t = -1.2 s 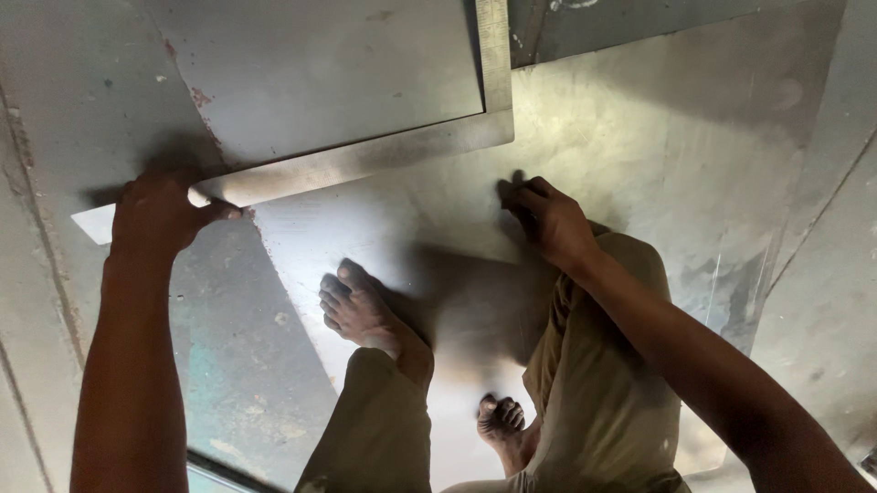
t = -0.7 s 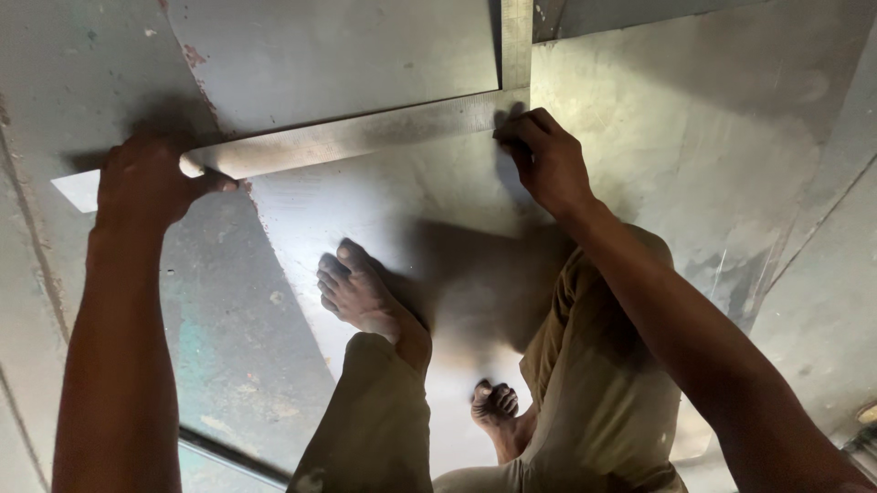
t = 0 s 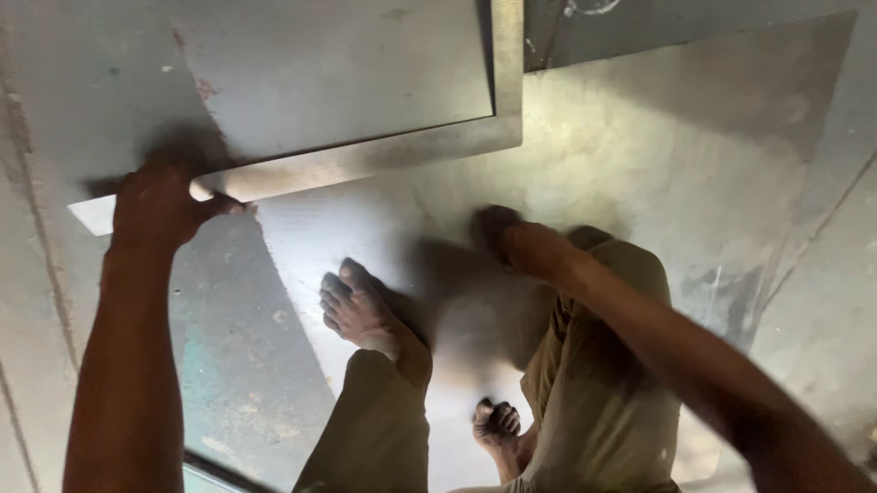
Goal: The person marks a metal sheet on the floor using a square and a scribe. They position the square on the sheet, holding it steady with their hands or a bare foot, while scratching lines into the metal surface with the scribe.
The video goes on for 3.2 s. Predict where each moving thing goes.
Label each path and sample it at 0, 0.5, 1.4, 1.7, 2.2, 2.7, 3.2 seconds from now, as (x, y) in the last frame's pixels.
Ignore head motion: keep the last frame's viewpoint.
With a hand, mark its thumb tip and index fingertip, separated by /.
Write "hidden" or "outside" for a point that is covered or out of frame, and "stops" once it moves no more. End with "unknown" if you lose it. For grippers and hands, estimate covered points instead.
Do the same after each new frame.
L-shaped steel square: (384, 153) (379, 150) (612, 102) (614, 96) (628, 91) (628, 91) (617, 95)
left hand: (239, 207)/(203, 176) (233, 205)/(198, 180) (482, 149)/(468, 112) (474, 138)/(459, 105) (477, 136)/(465, 102) stops
right hand: (504, 260)/(505, 255) (473, 218)/(471, 200) (772, 230)/(775, 242) (775, 228)/(785, 247) (770, 229)/(763, 242) (771, 231)/(767, 245) (773, 229)/(779, 245)

